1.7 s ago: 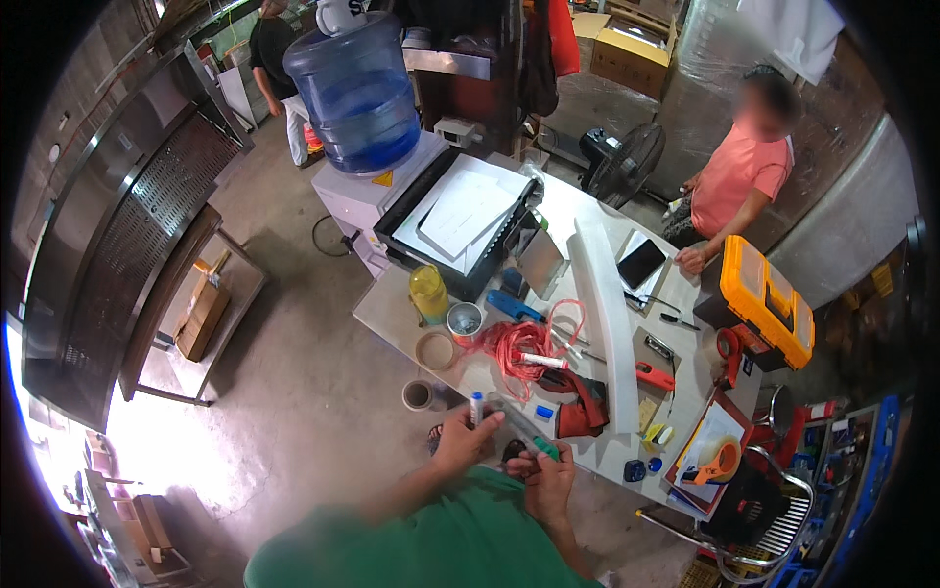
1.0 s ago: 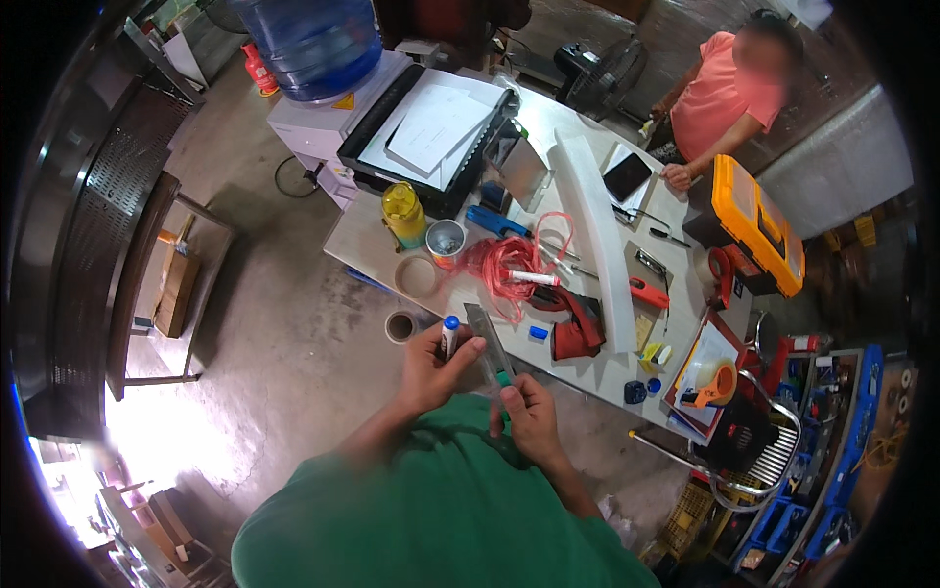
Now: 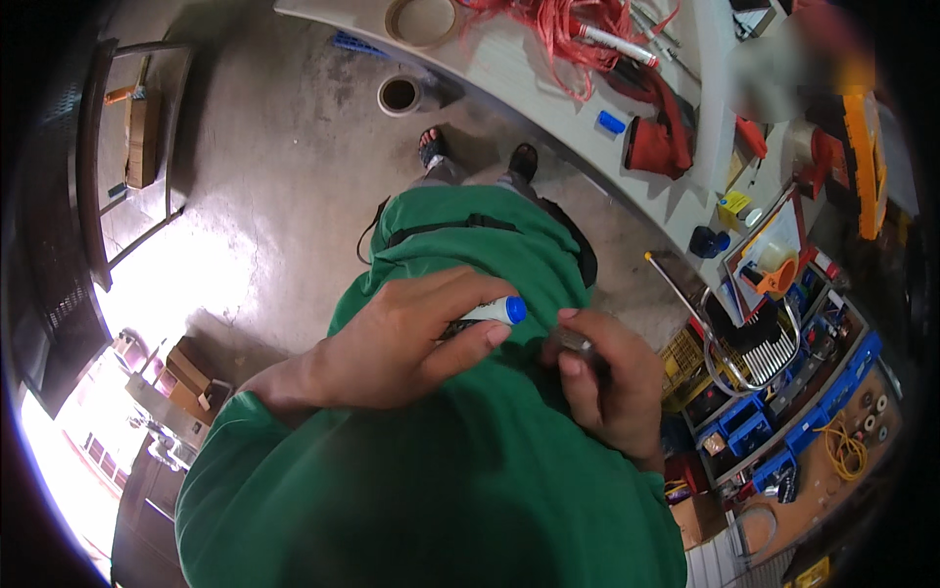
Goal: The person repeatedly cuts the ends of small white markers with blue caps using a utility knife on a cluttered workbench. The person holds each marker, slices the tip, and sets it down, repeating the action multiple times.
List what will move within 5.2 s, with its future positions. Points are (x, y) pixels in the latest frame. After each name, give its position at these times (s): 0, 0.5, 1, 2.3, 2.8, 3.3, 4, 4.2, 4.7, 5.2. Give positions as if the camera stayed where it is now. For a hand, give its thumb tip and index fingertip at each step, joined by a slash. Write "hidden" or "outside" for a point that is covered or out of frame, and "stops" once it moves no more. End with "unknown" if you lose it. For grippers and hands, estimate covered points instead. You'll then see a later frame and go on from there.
white marker with blue end: (482, 313) (489, 307) (498, 297) (519, 120) (553, 98) (558, 104) (546, 105) (545, 105) (546, 104) (561, 105)
green-handled utility knife: (570, 343) (557, 330) (559, 320) (634, 274) (618, 170) (591, 150) (574, 152) (574, 151) (574, 151) (572, 139)
left hand: (487, 334)/(505, 302) (503, 328)/(513, 282) (508, 320)/(517, 274) (531, 136)/(532, 107) (557, 109)/(567, 84) (555, 111)/(561, 92) stops
right hand: (555, 361)/(558, 315) (534, 343)/(538, 310) (535, 335)/(540, 294) (628, 276)/(636, 236) (620, 176)/(621, 148) (583, 177)/(602, 139) (560, 186)/(579, 159) (565, 185)/(586, 154) (560, 182)/(584, 149) (561, 175)/(586, 136)

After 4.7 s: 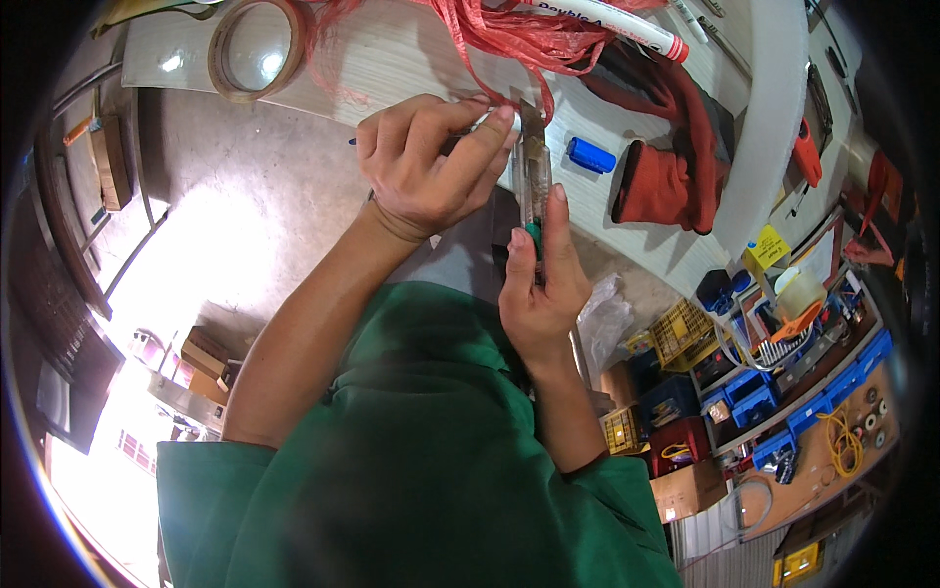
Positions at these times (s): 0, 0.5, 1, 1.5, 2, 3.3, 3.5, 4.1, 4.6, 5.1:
white marker with blue end: (483, 121) (508, 121) (509, 119) (508, 119) (509, 120) (516, 121) (517, 122) (520, 113) (519, 110) (519, 103)
green-handled utility knife: (535, 187) (526, 180) (528, 175) (527, 176) (526, 182) (538, 175) (538, 178) (539, 164) stops
right hand: (514, 235)/(550, 185) (510, 237)/(548, 178) (512, 234)/(551, 161) (513, 234)/(545, 171) (509, 238)/(544, 178) (525, 238)/(555, 169) (521, 238)/(552, 170) (527, 227)/(553, 152) stops

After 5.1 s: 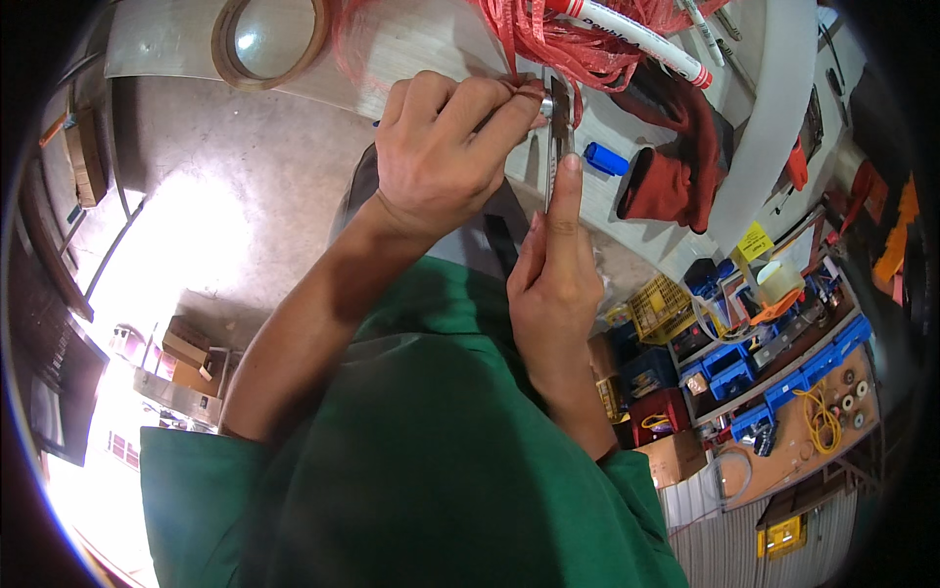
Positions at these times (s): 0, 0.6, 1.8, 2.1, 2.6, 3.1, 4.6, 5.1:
white marker with blue end: (542, 104) (541, 105) (542, 102) (541, 97) (538, 91) (538, 84) (540, 72) (541, 69)
green-handled utility knife: (557, 159) (560, 152) (564, 157) (564, 158) (564, 153) (566, 144) (568, 136) (569, 144)
left hand: (529, 120)/(532, 100) (517, 111)/(528, 103) (529, 110)/(531, 92) (526, 110)/(530, 96) (521, 99)/(524, 85) (501, 96)/(523, 82) (519, 90)/(523, 76) (505, 87)/(533, 72)
right hand: (539, 224)/(572, 158) (546, 219)/(574, 149) (553, 212)/(583, 137) (555, 218)/(585, 143) (553, 213)/(583, 140) (559, 201)/(586, 122) (556, 187)/(584, 112) (559, 197)/(588, 125)

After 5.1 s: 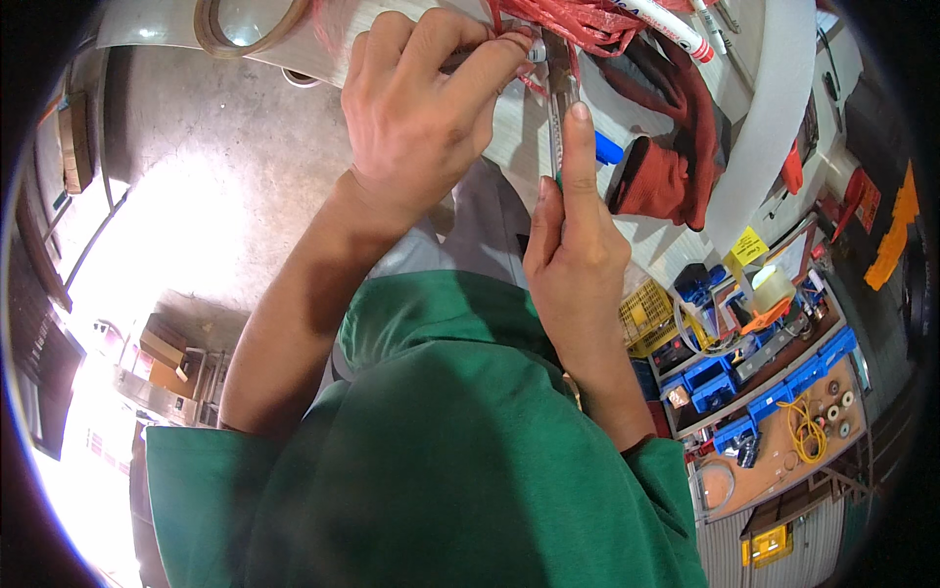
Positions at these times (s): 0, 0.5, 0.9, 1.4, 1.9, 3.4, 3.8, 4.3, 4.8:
green-handled utility knife: (560, 129) (561, 119) (559, 112) (592, 107) (585, 115) (580, 120) (575, 117) (568, 110) (569, 108)
left hand: (493, 68)/(524, 50) (503, 67)/(517, 48) (503, 66)/(518, 38) (494, 51)/(518, 25) (500, 52)/(510, 36) (501, 55)/(513, 27) (501, 58)/(511, 31) (509, 60)/(508, 41) (494, 61)/(520, 36)
right hand: (547, 188)/(581, 108) (548, 177)/(578, 92) (548, 162)/(574, 77) (599, 161)/(605, 72) (585, 177)/(604, 87) (560, 179)/(598, 95) (556, 175)/(593, 90) (556, 174)/(578, 80) (561, 175)/(583, 78)

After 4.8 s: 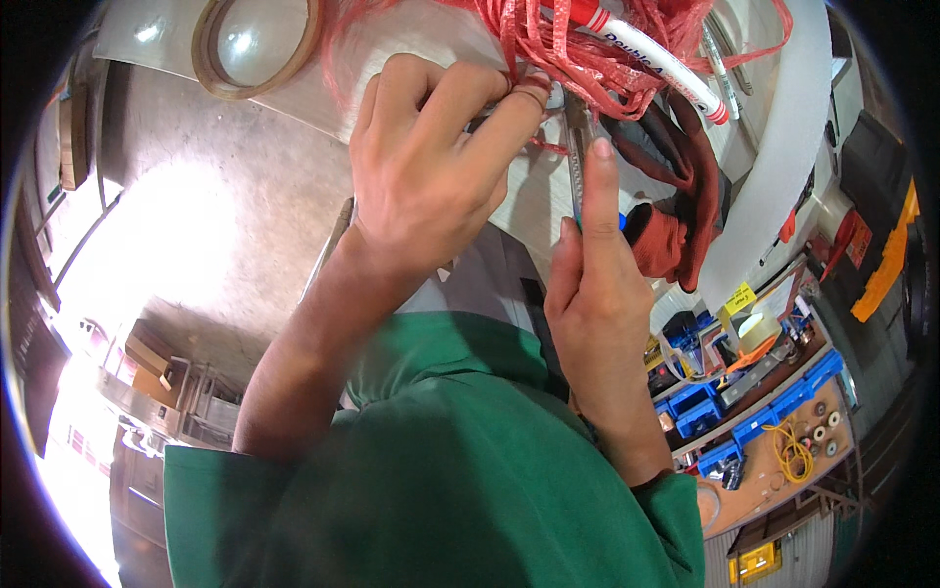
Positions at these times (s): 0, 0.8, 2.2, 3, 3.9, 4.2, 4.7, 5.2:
white marker with blue end: (551, 97) (548, 86) (554, 86) (553, 78) (545, 131) (544, 130) (539, 125) (540, 114)
green-handled utility knife: (577, 173) (578, 165) (592, 170) (585, 163) (575, 190) (573, 188) (569, 201) (569, 177)
left hand: (505, 119)/(535, 98) (507, 106)/(530, 84) (511, 105)/(533, 80) (516, 101)/(537, 74) (501, 153)/(523, 122) (499, 147)/(525, 120) (506, 136)/(523, 118) (512, 127)/(522, 111)
right hand: (562, 238)/(595, 146) (574, 219)/(599, 129) (582, 220)/(615, 126) (570, 207)/(614, 111) (568, 255)/(596, 168) (566, 251)/(598, 164) (555, 257)/(597, 178) (558, 237)/(593, 146)

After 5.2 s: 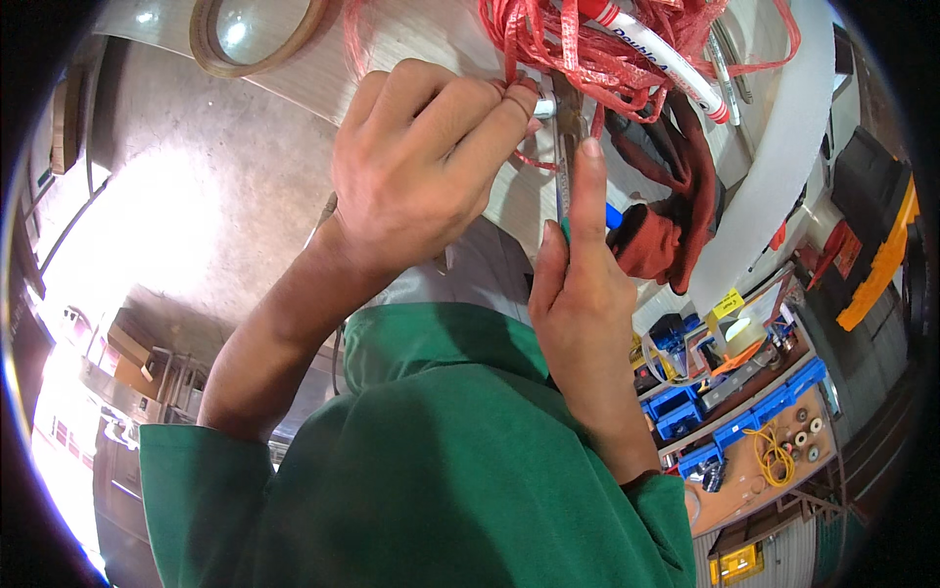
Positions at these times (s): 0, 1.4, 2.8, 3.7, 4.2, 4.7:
white marker with blue end: (540, 109) (543, 91) (486, 276) (555, 348) (551, 362) (464, 455)
green-handled utility knife: (566, 173) (573, 117) (608, 331) (604, 386) (608, 388) (546, 471)
left hand: (510, 120)/(522, 104) (509, 114)/(524, 88) (503, 289)/(486, 243) (562, 372)/(543, 313) (559, 385)/(543, 329) (472, 470)/(482, 432)
right hand: (550, 234)/(592, 143) (548, 239)/(558, 135) (594, 370)/(591, 321) (589, 411)/(618, 375) (595, 413)/(612, 388) (537, 477)/(536, 450)

